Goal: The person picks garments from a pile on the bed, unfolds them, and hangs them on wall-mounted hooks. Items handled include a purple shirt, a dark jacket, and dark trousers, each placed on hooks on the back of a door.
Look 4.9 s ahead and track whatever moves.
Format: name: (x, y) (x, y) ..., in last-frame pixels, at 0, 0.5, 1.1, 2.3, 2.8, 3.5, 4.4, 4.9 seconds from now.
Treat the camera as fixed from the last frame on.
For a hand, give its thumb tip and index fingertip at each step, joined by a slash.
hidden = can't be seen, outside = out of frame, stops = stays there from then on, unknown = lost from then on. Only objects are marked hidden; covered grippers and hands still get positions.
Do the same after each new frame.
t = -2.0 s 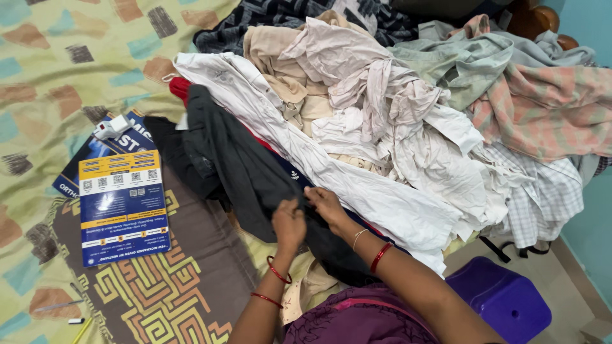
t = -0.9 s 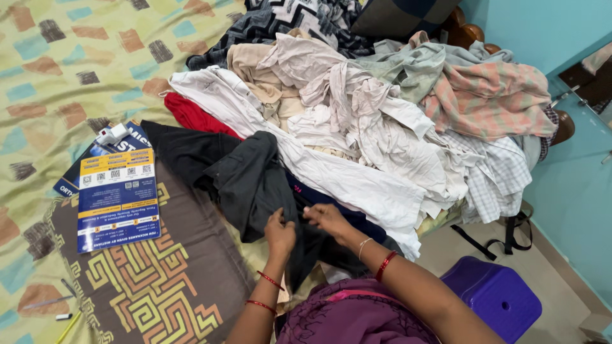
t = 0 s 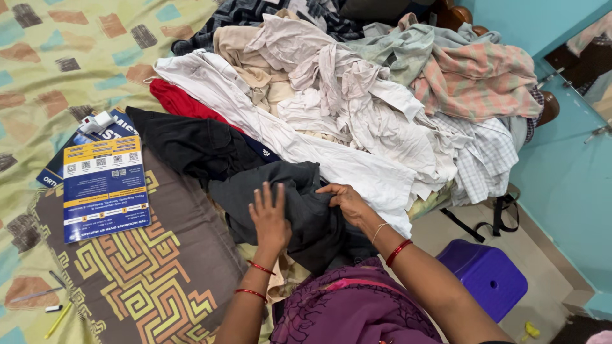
dark grey trousers: (292, 210) (299, 212) (315, 218) (356, 243) (445, 305) outside outside outside
left hand: (281, 219)/(278, 186) (292, 218)/(299, 207) (296, 202)/(296, 191) (385, 213)/(371, 226) (495, 302)/(484, 306) outside outside outside
right hand: (332, 206)/(317, 194) (326, 183)/(325, 191) (344, 193)/(334, 173) (433, 250)/(430, 247) (517, 327)/(522, 325) outside outside outside

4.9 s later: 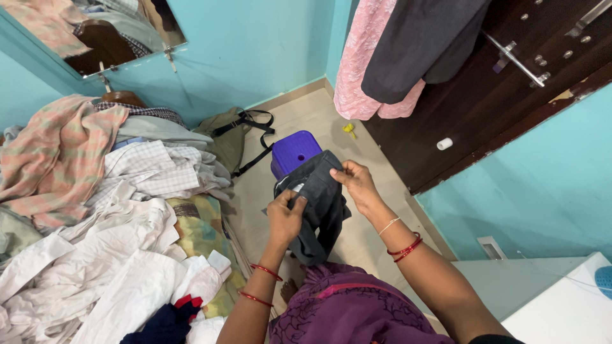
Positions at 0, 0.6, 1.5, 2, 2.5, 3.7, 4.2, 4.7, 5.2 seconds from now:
dark grey trousers: (318, 205) (300, 233) (269, 243) (256, 243) (251, 238) (254, 148) (242, 118) (219, 68) (226, 45)
left hand: (303, 198)/(299, 201) (291, 189)/(287, 193) (255, 197)/(254, 202) (247, 193)/(246, 188) (247, 193)/(247, 192) (234, 147)/(224, 123) (222, 104)/(231, 80) (207, 53)/(213, 30) (216, 39)/(223, 19)
right hand: (331, 172)/(333, 172) (299, 199)/(298, 186) (265, 202)/(265, 200) (265, 204)/(255, 191) (259, 213)/(253, 186) (256, 116)/(249, 109) (259, 82)/(254, 76) (243, 35)/(240, 31) (242, 21)/(239, 13)

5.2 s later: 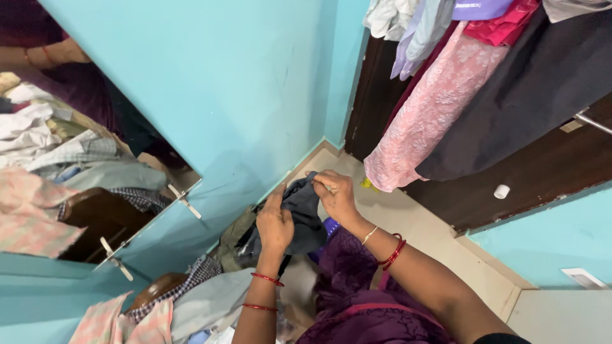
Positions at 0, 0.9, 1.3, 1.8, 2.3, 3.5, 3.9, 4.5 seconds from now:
dark grey trousers: (303, 220) (343, 129) (336, 20) outside outside outside outside outside
left hand: (282, 210)/(283, 183) (343, 102)/(330, 79) (370, 32)/(363, 17) outside outside outside outside outside
right hand: (316, 182)/(309, 174) (346, 91)/(345, 86) (374, 16)/(373, 7) outside outside outside outside outside

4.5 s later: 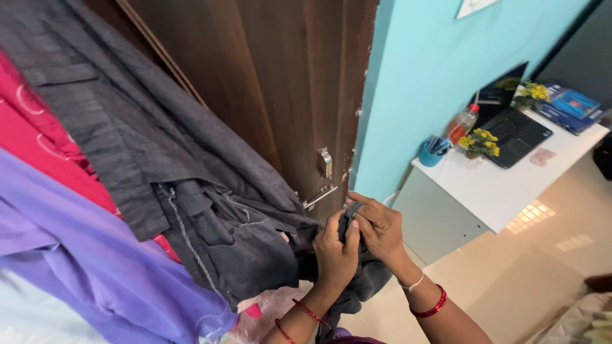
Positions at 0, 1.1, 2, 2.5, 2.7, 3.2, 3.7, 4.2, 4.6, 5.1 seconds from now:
dark grey trousers: (365, 277) (321, 265) (247, 198) (237, 174) (237, 171) (233, 167) (239, 163) (238, 169) (231, 170) (213, 193)
left hand: (354, 221)/(348, 209) (287, 153)/(281, 138) outside outside outside outside outside outside outside (144, 85)/(56, 37)
right hand: (357, 212)/(352, 208) (295, 139)/(290, 138) outside outside outside outside outside outside outside (157, 90)/(157, 37)

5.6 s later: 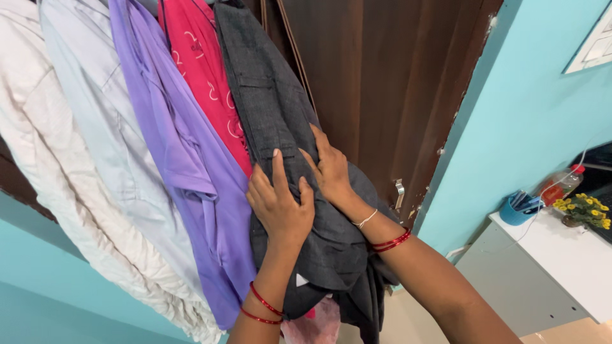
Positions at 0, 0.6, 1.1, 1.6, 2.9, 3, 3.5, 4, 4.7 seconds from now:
dark grey trousers: (295, 167) (287, 160) (285, 163) (281, 160) (289, 164) (289, 164) (285, 165) stops
left hand: (303, 179)/(276, 150) (296, 192)/(276, 171) (299, 220)/(280, 183) (310, 200)/(276, 176) (313, 200)/(282, 177) (312, 200)/(281, 178) (311, 205)/(279, 182) (318, 228)/(280, 204) (328, 244)/(305, 224)
right hand: (301, 150)/(312, 122) (301, 219)/(321, 161) (310, 234)/(328, 179) (310, 221)/(331, 180) (312, 220)/(336, 183) (312, 220)/(336, 183) (308, 223)/(332, 187) (319, 234)/(335, 200) (326, 245)/(334, 219)

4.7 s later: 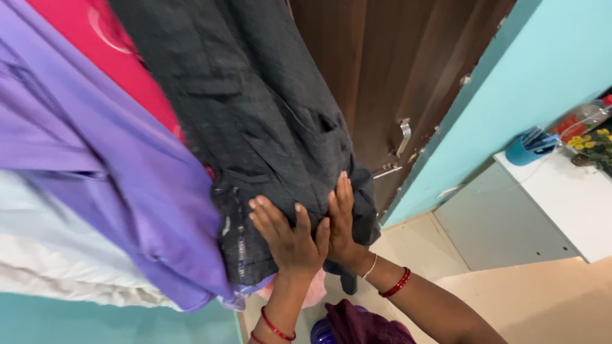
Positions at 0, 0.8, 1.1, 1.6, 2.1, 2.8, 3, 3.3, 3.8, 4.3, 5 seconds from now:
dark grey trousers: (263, 124) (250, 164) (250, 164) hidden hidden hidden hidden hidden hidden hidden hidden
left hand: (326, 220)/(296, 201) outside/(362, 328) outside outside outside outside outside outside outside outside outside
right hand: (324, 219)/(333, 189) outside/(391, 326) outside outside outside outside outside outside outside outside outside

